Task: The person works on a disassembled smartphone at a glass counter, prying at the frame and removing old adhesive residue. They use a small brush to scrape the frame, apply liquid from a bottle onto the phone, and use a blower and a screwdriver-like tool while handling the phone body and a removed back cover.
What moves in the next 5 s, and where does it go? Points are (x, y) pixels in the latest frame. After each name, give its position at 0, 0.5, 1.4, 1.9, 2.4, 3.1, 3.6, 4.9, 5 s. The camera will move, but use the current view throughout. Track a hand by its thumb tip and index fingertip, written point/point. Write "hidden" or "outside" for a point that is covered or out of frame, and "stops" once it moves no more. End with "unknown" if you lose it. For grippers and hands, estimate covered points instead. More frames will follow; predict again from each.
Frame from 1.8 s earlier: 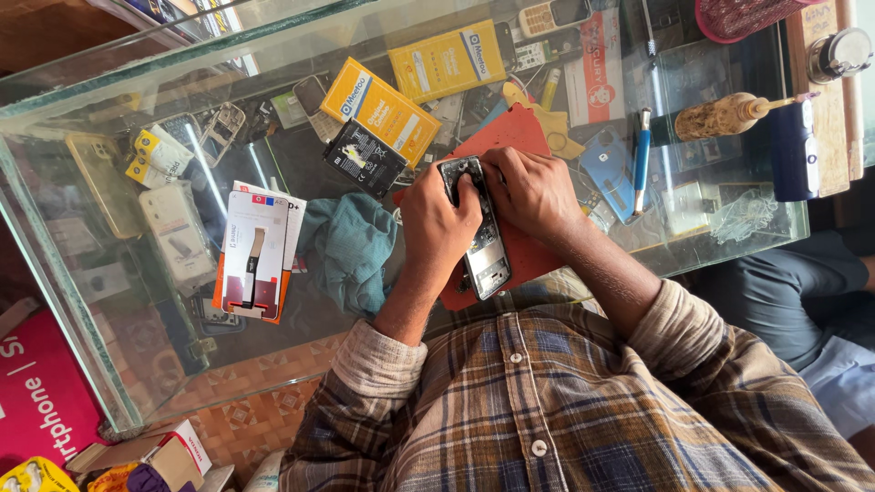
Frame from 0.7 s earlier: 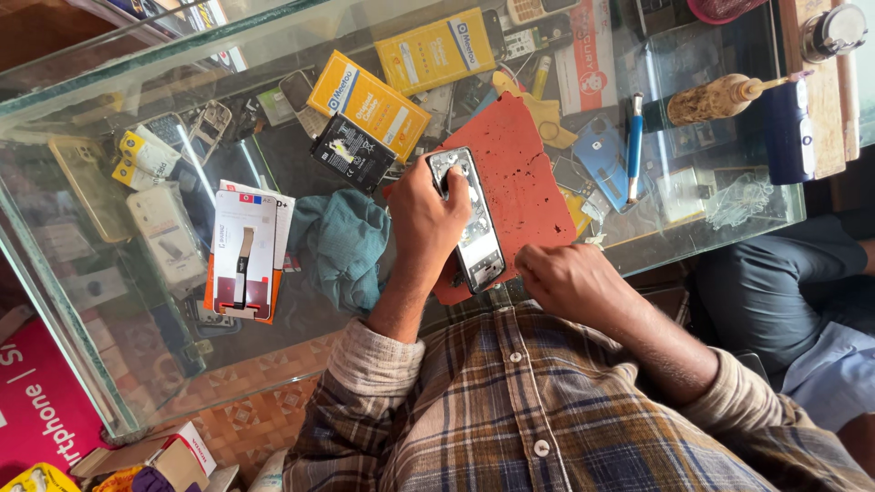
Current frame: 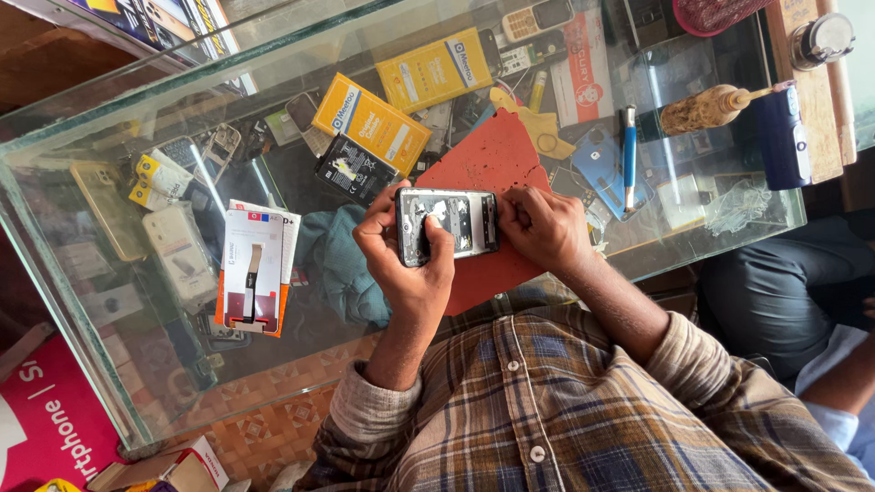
disassembled smartphone frame: (447, 224) (449, 224) (456, 243) (454, 244) (453, 247) (456, 246) (449, 235) (455, 239) (456, 240)
left hand: (433, 220)/(399, 214) (435, 219)/(403, 214) (455, 244)/(431, 208) (451, 243)/(424, 209) (452, 245)/(425, 211) (455, 243)/(430, 210) (447, 229)/(422, 193) (454, 236)/(432, 198) (455, 236)/(433, 201)
right hand: (504, 202)/(511, 200) (503, 200)/(507, 197) (516, 259)/(518, 253) (518, 253)/(522, 246) (518, 252)/(522, 244) (518, 243)/(522, 237) (500, 202)/(505, 197) (503, 213)/(507, 203) (504, 220)/(509, 213)

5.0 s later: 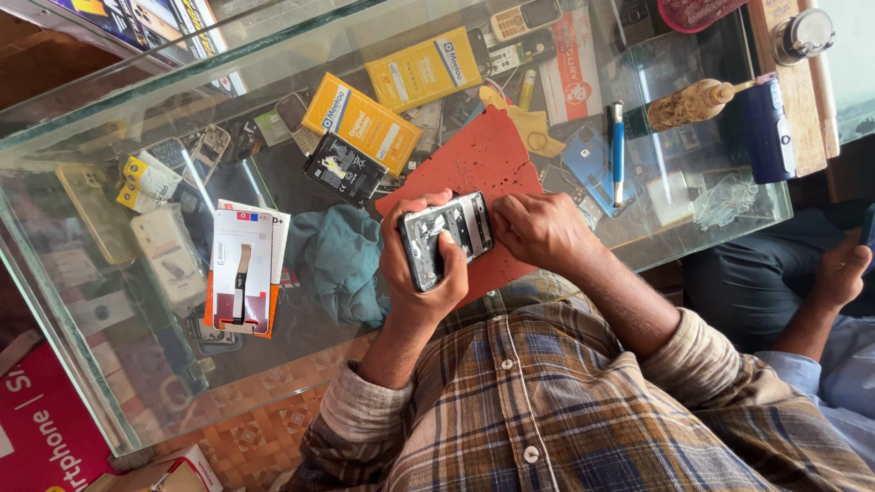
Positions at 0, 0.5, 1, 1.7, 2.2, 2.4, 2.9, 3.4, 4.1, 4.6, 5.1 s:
disassembled smartphone frame: (447, 238) (459, 252) (428, 217) (465, 216) (454, 214) (459, 212) stops
stained squeeze bottle with nozzle: (689, 104) (689, 104) (689, 104) (689, 104) (682, 105) (681, 102) (537, 189) (534, 182) (538, 193) (550, 224) (566, 260)
left hand: (446, 234)/(423, 199) (460, 247)/(441, 220) (423, 228)/(375, 204) (473, 228)/(437, 190) (453, 202)/(418, 157) (453, 204)/(421, 157) (459, 205)/(431, 158) stops
right hand: (495, 219)/(501, 212) (504, 253)/(507, 244) (551, 185)/(543, 158) (482, 228)/(472, 181) (644, 134)/(716, 98) (657, 118)/(712, 88) (527, 199)/(540, 162) (525, 193)/(536, 154) (527, 207)/(537, 168) (539, 237)/(550, 201) (558, 273)/(563, 237)

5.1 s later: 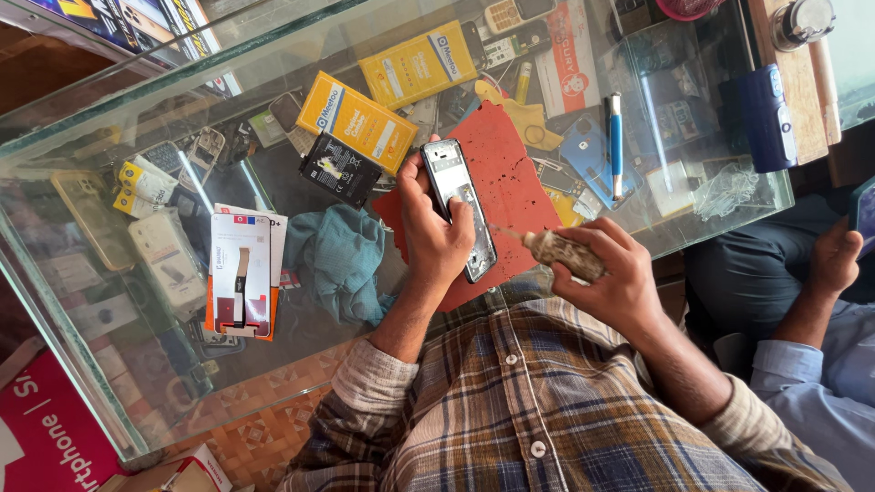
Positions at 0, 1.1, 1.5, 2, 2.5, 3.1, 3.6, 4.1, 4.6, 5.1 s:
disassembled smartphone frame: (459, 210) (456, 214) (456, 213) (460, 210) (461, 209) (461, 208) (462, 207) (462, 203) (456, 198) (420, 247)
stained squeeze bottle with nozzle: (566, 254) (574, 293) (575, 288) (575, 274) (566, 259) (565, 253) (543, 217) (587, 143) (690, 82) (690, 82)
left hand: (455, 202)/(428, 151) (451, 214)/(416, 167) (450, 215)/(416, 165) (457, 200)/(425, 153) (458, 198)/(428, 152) (458, 197)/(428, 151) (461, 197)/(431, 149) (458, 187)/(427, 144) (456, 178)/(427, 146) (385, 212)/(401, 194)
right hand: (558, 267)/(563, 230) (571, 305)/(573, 268) (572, 300)/(577, 264) (569, 286)/(576, 252) (561, 269)/(569, 236) (558, 264)/(568, 232) (537, 227)/(549, 193) (576, 154)/(597, 120) (662, 94)/(740, 67) (495, 229)/(482, 201)

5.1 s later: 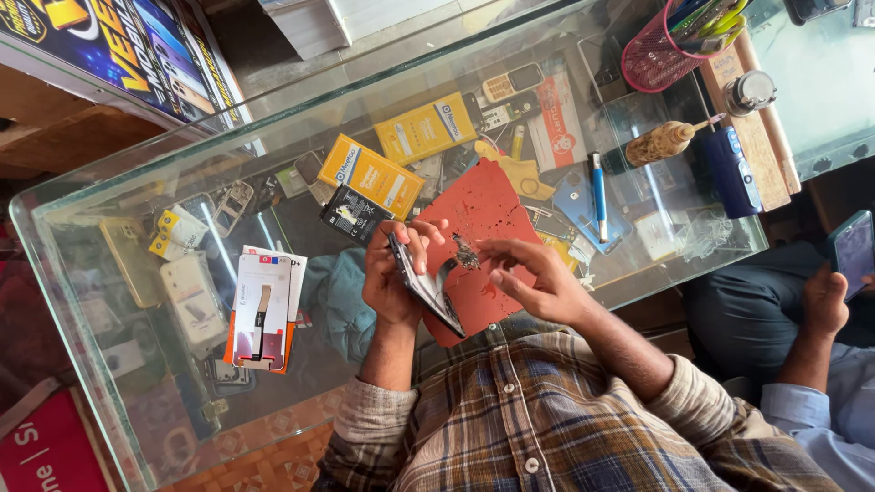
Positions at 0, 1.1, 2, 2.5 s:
disassembled smartphone frame: (425, 287) (457, 264) (468, 264) (471, 265)
thin metal scraping tool: (537, 210) hidden (518, 202) hidden
left hand: (393, 255)/(408, 239) (447, 228)/(442, 203) (455, 223)/(442, 197) (457, 221)/(445, 195)
right hand: (495, 271)/(482, 246) (538, 213)/(553, 210) (520, 206)/(528, 196) (471, 210)/(477, 201)

